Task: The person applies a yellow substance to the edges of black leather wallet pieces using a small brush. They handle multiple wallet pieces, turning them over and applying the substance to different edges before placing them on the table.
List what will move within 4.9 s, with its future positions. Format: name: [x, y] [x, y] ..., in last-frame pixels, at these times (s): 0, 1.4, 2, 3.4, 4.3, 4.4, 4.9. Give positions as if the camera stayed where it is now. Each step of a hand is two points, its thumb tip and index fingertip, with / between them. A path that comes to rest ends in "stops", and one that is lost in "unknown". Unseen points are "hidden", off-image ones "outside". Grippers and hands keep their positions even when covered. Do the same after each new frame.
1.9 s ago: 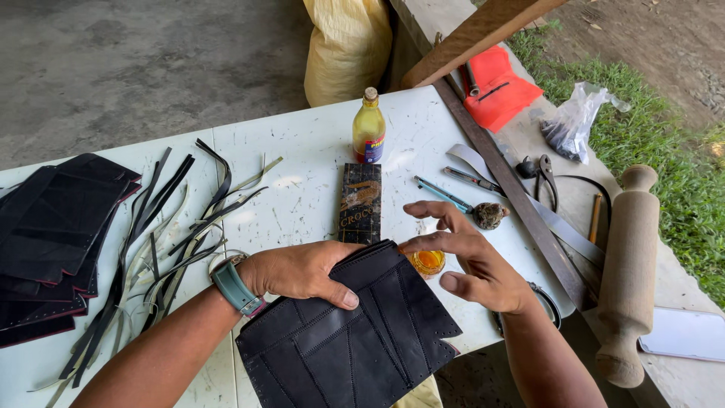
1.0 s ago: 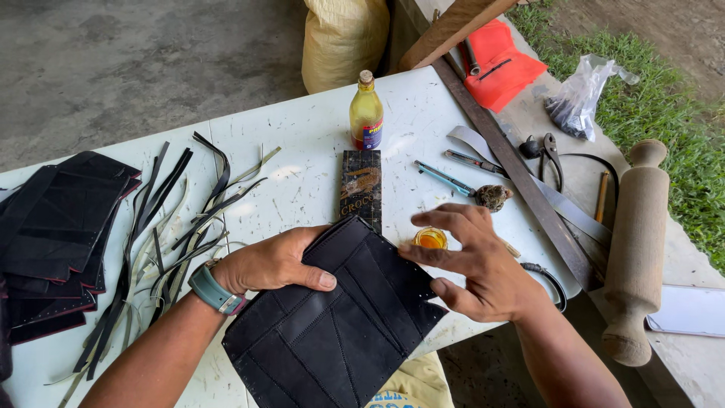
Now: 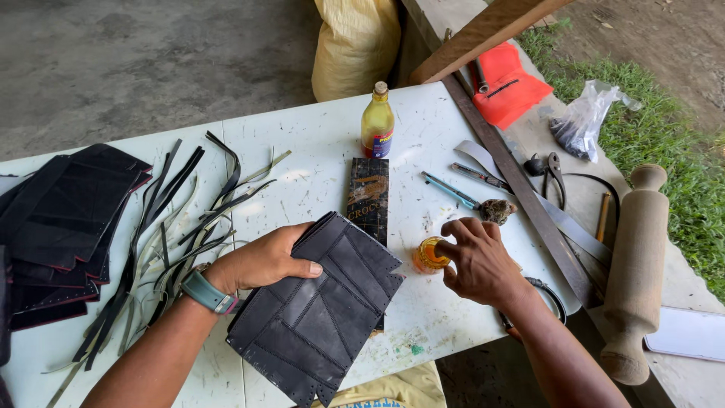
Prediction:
black leather wallet piece: [316, 306] [324, 341] [318, 330] [346, 322] [354, 325] [357, 326] [363, 325]
left hand: [320, 273]/[339, 239] [333, 307]/[359, 280] [323, 295]/[349, 271] [323, 295]/[333, 272] [332, 300]/[342, 271] [335, 302]/[344, 273] [342, 302]/[350, 272]
right hand: [444, 272]/[438, 253] [435, 286]/[398, 256] [435, 283]/[391, 267] [472, 311]/[440, 249] [453, 298]/[423, 257] [456, 296]/[425, 262] [461, 304]/[434, 261]

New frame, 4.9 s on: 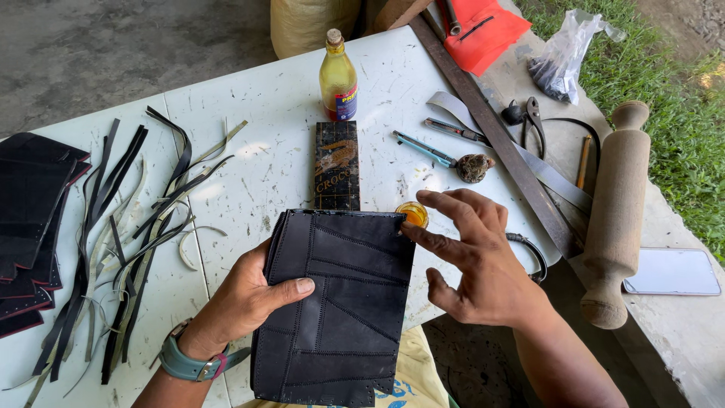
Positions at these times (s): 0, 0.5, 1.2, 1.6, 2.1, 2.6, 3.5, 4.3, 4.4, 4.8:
black leather wallet piece: [335, 306] [322, 305] [309, 300] [318, 299] [310, 298] [313, 273] [313, 293] [309, 288] [301, 280] [283, 259]
left hand: [310, 284]/[319, 251] [299, 281]/[307, 250] [284, 281]/[290, 252] [294, 280]/[299, 250] [285, 279]/[289, 250] [289, 294]/[292, 264] [281, 297]/[287, 270] [277, 291]/[280, 260] [262, 289]/[260, 250] [270, 294]/[269, 263]
right hand: [436, 277]/[406, 233] [438, 240]/[415, 221] [453, 237]/[419, 226] [416, 247]/[372, 230] [435, 233]/[402, 215] [412, 251]/[415, 227] [417, 255]/[377, 222] [415, 274]/[376, 249] [417, 281]/[391, 261] [402, 248]/[404, 223]

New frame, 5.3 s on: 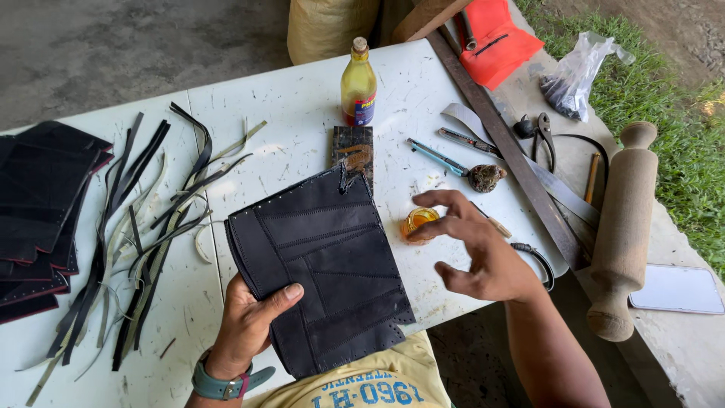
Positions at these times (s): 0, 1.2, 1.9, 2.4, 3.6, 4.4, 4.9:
black leather wallet piece: [319, 270] [296, 253] [276, 244] [269, 209] [273, 207] [284, 204] [287, 199]
left hand: [298, 290]/[300, 267] [274, 274]/[271, 251] [245, 277]/[245, 240] [280, 267]/[269, 244] [279, 257]/[270, 241] [288, 248]/[278, 231] [292, 243]/[281, 227]
right hand: [444, 273]/[417, 241] [431, 281]/[388, 259] [436, 283]/[420, 261] [431, 243]/[425, 226] [399, 290]/[367, 251] [393, 297]/[353, 274] [392, 302]/[359, 274]

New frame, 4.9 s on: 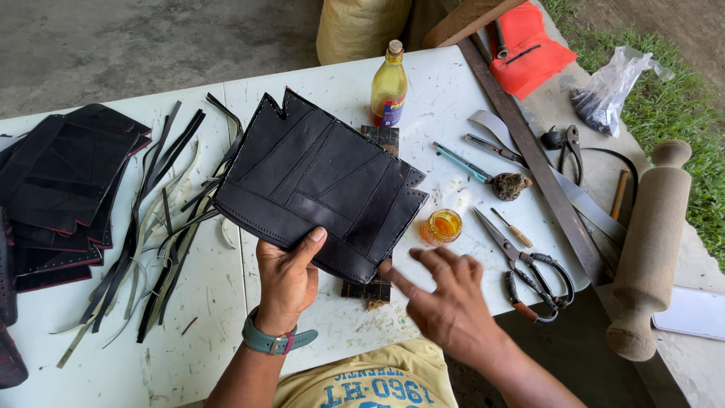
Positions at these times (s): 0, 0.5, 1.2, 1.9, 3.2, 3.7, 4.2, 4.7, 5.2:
black leather wallet piece: [319, 189] [321, 186] [339, 195] [297, 188] [411, 109] [413, 103] [410, 104] [407, 103] [407, 99]
left hand: [320, 232]/[311, 215] [321, 231]/[310, 213] [317, 228]/[320, 204] [313, 227]/[307, 218] [375, 124]/[373, 85] [389, 81]/[387, 78] [388, 84]/[386, 81] [386, 85]/[390, 78] [383, 88]/[397, 65]
right hand: [413, 298]/[385, 268] [410, 304]/[390, 279] [425, 255]/[409, 226] [393, 285]/[370, 225] [444, 113]/outside [451, 102]/[484, 40] [446, 106]/[471, 51] stops

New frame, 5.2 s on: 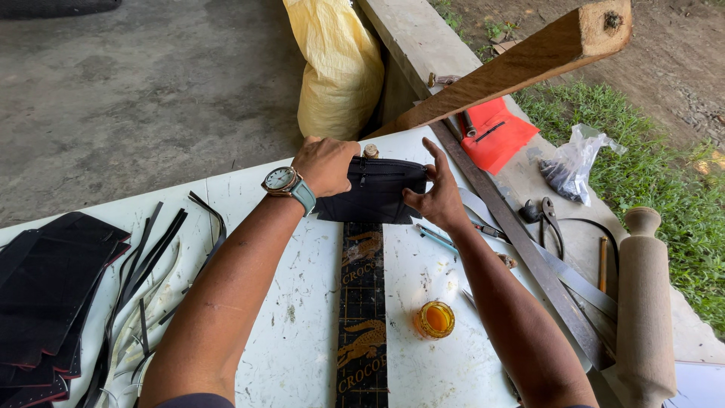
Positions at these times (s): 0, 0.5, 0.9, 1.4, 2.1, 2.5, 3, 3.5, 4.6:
black leather wallet piece: [369, 190] [370, 188] [352, 197] stops
black leather wallet piece: [45, 289] [45, 289] [45, 289] [45, 289] [27, 273] [6, 224] [267, 370] [270, 378] [247, 370]
small wooden-handled brush: [468, 296] [468, 296] [468, 296] [468, 296] [468, 296] [468, 296] [468, 296] [468, 296] [500, 307]
left hand: [344, 182]/[356, 158] [348, 188]/[353, 150] [288, 297]/[278, 276] [56, 352]/[8, 329] [47, 320]/[33, 302] outside outside [266, 352]/[230, 330] [214, 368]/[216, 335]
right hand: [407, 196]/[425, 139] [407, 200]/[428, 136] [456, 239]/[491, 178] [477, 280]/[488, 247] [462, 322]/[475, 266] [469, 330]/[487, 274] [480, 332]/[503, 280] [489, 322]/[511, 269] [510, 316]/[510, 279]

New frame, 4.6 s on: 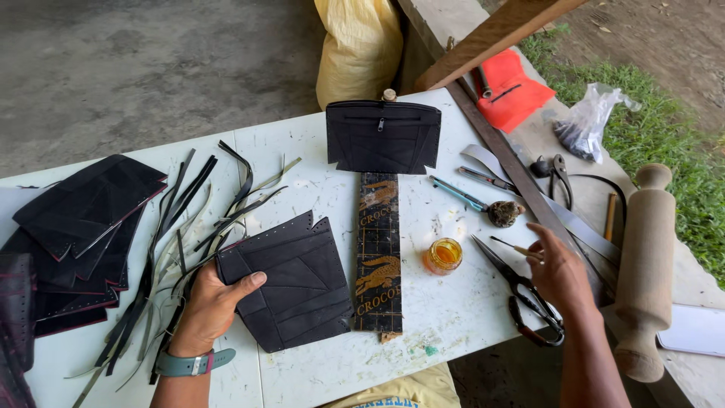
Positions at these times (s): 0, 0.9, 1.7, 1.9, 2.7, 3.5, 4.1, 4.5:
black leather wallet piece: [288, 283] [290, 323] [301, 344] [313, 346] [369, 331] [364, 359] [360, 343] [355, 352]
small wooden-handled brush: [518, 249] [453, 247] [523, 230] [490, 236] [416, 258] [396, 284] [392, 313] [381, 293]
left hand: [262, 275]/[263, 251] [282, 294]/[290, 268] [311, 297]/[300, 298] [316, 305]/[318, 297] [340, 310]/[349, 297] [344, 331]/[354, 317] [341, 333]/[351, 323] [333, 331]/[343, 323]
right hand: [527, 257]/[529, 224] [453, 245]/[445, 219] [545, 240]/[570, 202] [512, 247]/[531, 209] [428, 267]/[442, 219] [417, 285]/[435, 245] [416, 297]/[434, 261] [404, 287]/[416, 253]

